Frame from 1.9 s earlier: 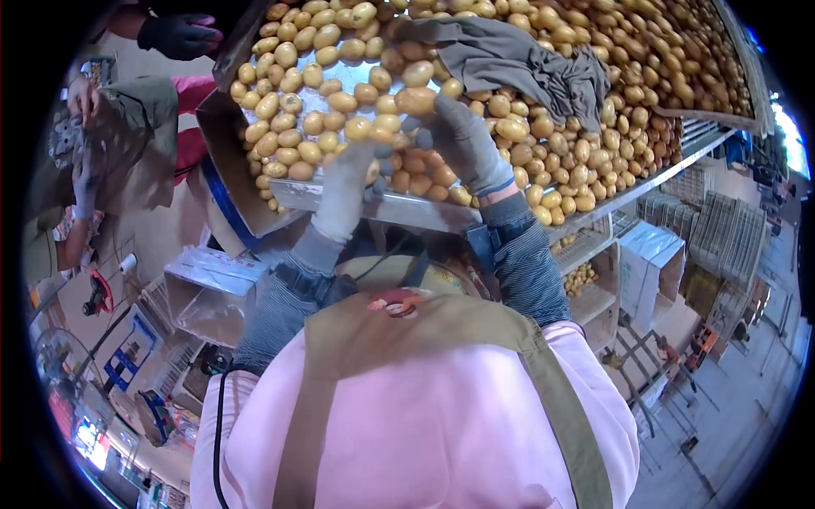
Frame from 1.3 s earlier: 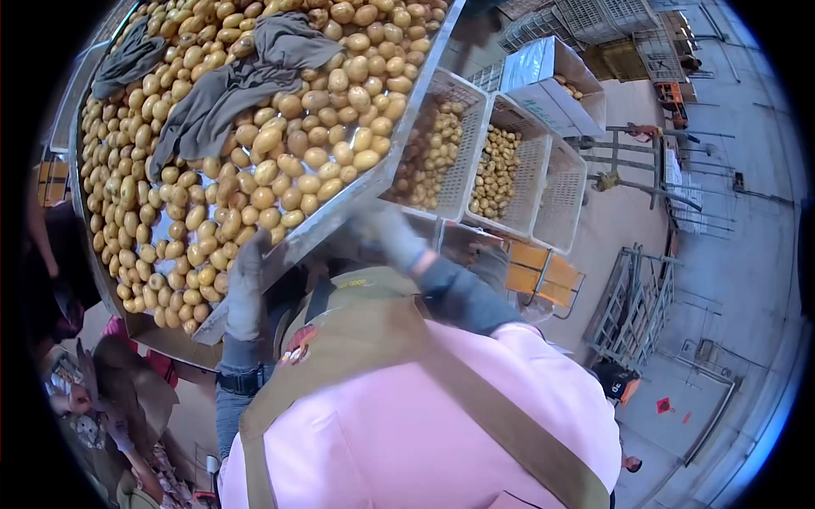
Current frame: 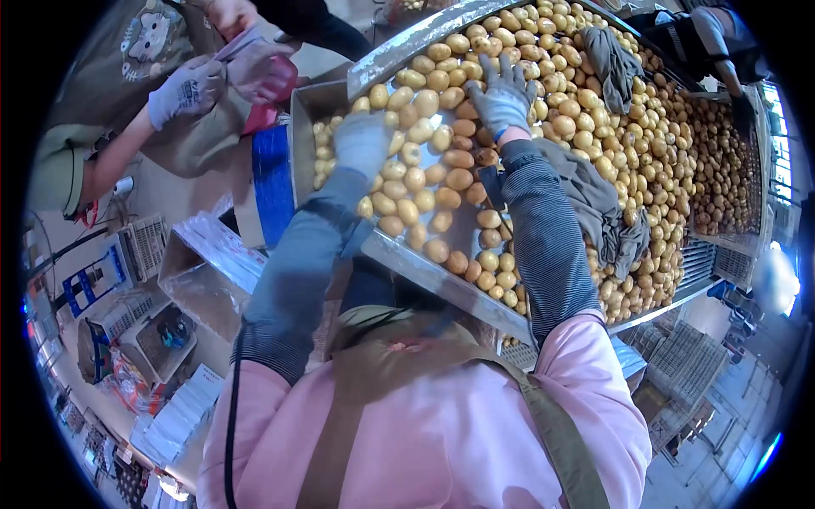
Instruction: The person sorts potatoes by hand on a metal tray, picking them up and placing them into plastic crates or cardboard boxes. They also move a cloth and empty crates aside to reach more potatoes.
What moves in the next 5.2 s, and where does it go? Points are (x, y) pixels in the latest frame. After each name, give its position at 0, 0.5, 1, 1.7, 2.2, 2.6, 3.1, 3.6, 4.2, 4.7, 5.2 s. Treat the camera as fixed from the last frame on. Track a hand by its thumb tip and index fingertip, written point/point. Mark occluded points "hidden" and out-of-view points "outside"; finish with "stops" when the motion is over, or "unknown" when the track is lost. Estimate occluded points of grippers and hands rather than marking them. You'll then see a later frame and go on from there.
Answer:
empty white plastic crate: hidden hidden (299, 385) (328, 368) (332, 358) (285, 415) (173, 366) (159, 161) (184, 43) (220, 27) (257, 14)
yellow potato: hidden hidden hidden hidden hidden hidden hidden hidden hidden (404, 291) (429, 309)
left hand: (389, 129)/(380, 121) (361, 174)/(363, 158) (374, 248)/(372, 227) (305, 383)/(301, 383) (311, 368)/(308, 370) (232, 440)/(233, 433) unknown
right hand: (474, 89)/(484, 62) (488, 164)/(493, 149) (445, 105)/(440, 95) (426, 196)/(416, 169) (423, 198)/(417, 165) (421, 198)/(419, 164) (424, 198)/(422, 164) (525, 307)/(551, 302) (512, 322)/(537, 319) (379, 309)/(378, 307) (379, 270)/(384, 267)

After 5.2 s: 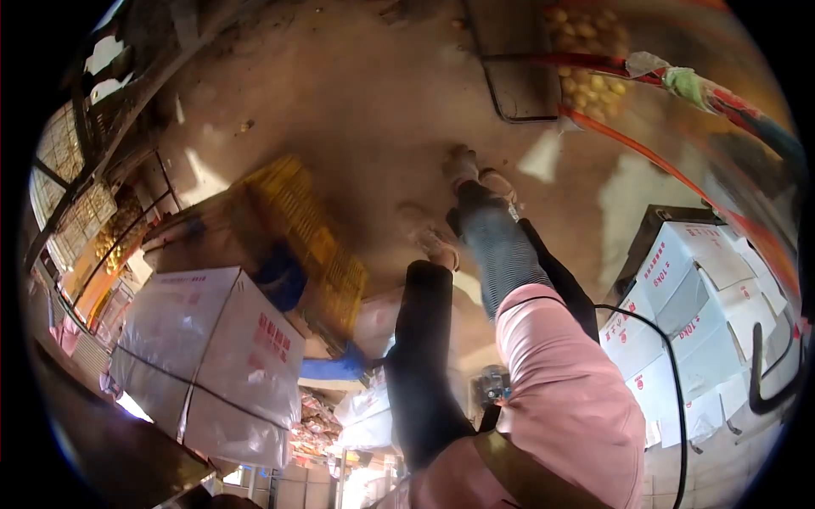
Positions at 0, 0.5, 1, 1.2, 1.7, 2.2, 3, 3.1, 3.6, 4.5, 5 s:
empty white plastic crate: (173, 402) (153, 384) stops
yellow potato: (392, 279) hidden outside outside (184, 461) hidden hidden hidden hidden hidden hidden
left hand: (163, 464)/(147, 435) (174, 491)/(150, 484) outside outside (175, 468)/(173, 446) (172, 470)/(169, 450) (174, 506)/(171, 494) (175, 500)/(172, 485) outside/(143, 487) (193, 476)/(193, 465) (146, 498)/(138, 477)

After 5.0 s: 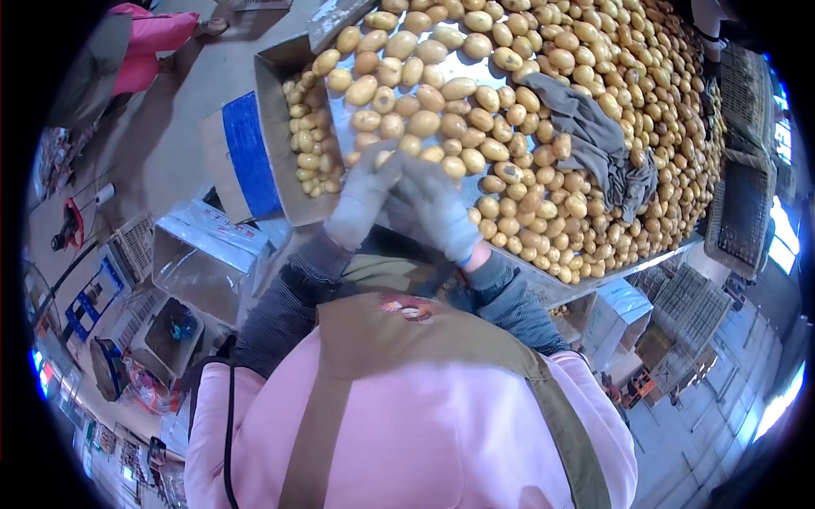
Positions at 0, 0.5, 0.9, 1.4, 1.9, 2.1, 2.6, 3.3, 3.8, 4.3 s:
gray cloth: (596, 143) (596, 143) (596, 143) (585, 135) (668, 191) (655, 192) stops
left hand: (388, 159)/(394, 145) (332, 105)/(331, 99) (345, 126)/(339, 116) (339, 122)/(336, 115) (331, 117)/(326, 108) (339, 122)/(333, 107) (359, 122)/(353, 115) (325, 123)/(333, 102) (342, 115)/(336, 107) (360, 66)/(363, 49)
right hand: (405, 187)/(408, 151) (406, 14)/outside (392, 179)/(392, 147) (587, 144)/(613, 127) (715, 203)/(716, 201) (605, 157)/(616, 142) (541, 309)/(539, 305) (410, 130)/(417, 96) (440, 170)/(454, 138) (455, 79)/(470, 54)

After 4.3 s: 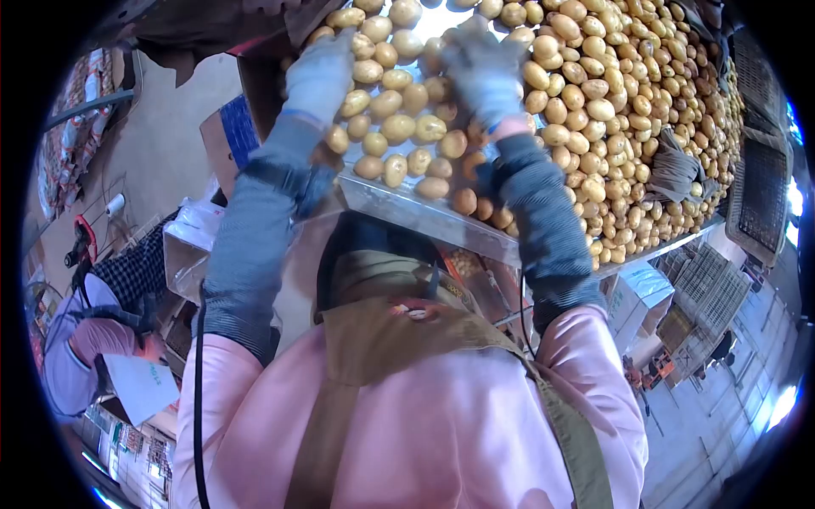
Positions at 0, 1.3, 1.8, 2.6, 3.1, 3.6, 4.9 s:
left hand: (345, 55)/(347, 37) (346, 167)/(341, 148) (430, 155)/(428, 136) (403, 185)/(405, 184) (400, 170)/(403, 168) (445, 195)/(453, 193) (487, 192)/(497, 180)
right hand: (451, 58)/(465, 31) (474, 101)/(484, 75) (485, 150)/(485, 132) (494, 206)/(511, 185) (445, 151)/(466, 113) (513, 152)/(525, 135) (560, 269)/(544, 273)

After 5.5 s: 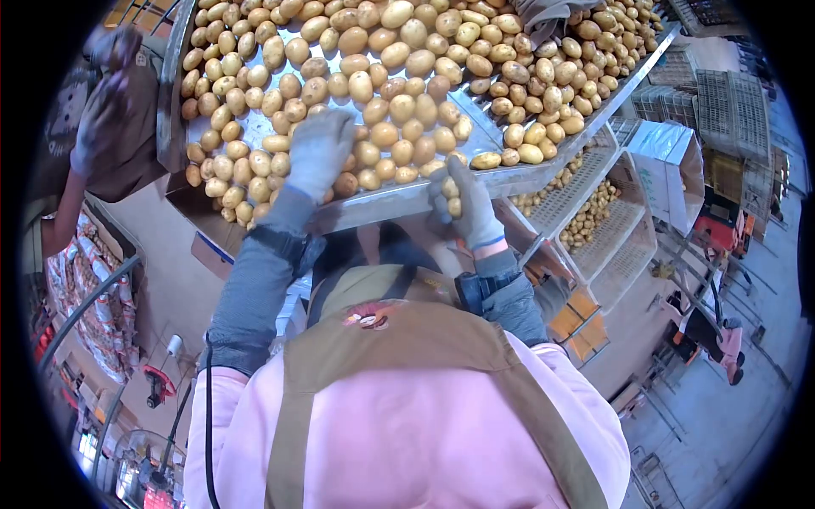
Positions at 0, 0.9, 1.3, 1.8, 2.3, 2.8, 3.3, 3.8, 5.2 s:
handful of small potatoes: (451, 195) (388, 191) (385, 182) (449, 214) (545, 254) (593, 276) hidden hidden hidden
left hand: (352, 123)/(349, 113) (353, 129)/(352, 112) (319, 96)/(325, 61) (316, 77)/(313, 52) (620, 207)/(620, 171) (527, 203)/(534, 178) (484, 97)/(497, 86) (381, 89)/(383, 79) (495, 94)/(496, 91)
right hand: (447, 166)/(434, 173) (365, 180)/(359, 157) (385, 136)/(365, 149) (462, 171)/(436, 156) (608, 246)/(619, 236) (609, 258)/(598, 254) (570, 89)/(583, 62) (414, 114)/(399, 87) (518, 136)/(505, 122)

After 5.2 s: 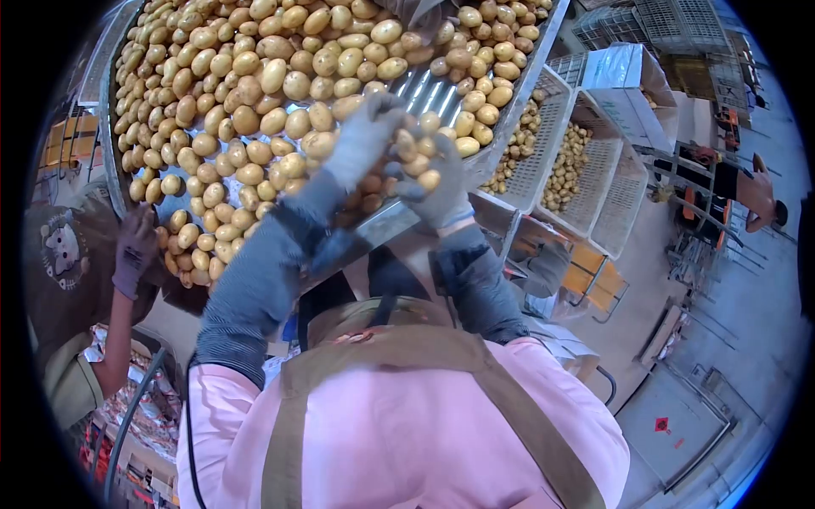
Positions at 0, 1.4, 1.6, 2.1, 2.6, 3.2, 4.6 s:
handful of small potatoes: (418, 159) (536, 268) (530, 251) hidden hidden hidden hidden
golden oval potato: hidden hidden hidden hidden (276, 262) (228, 314) (247, 300)
left hand: (395, 110)/(398, 104) (424, 96)/(421, 84) (479, 198)/(477, 186) (410, 138)/(409, 110) (250, 259)/(265, 239) (210, 311)/(224, 304) (243, 322)/(244, 290)
right hand: (427, 149)/(411, 139) (555, 260)/(536, 249) (553, 260)/(538, 253) (542, 235)/(542, 227) (309, 193)/(306, 146) (244, 239)/(234, 228) (246, 306)/(241, 292)

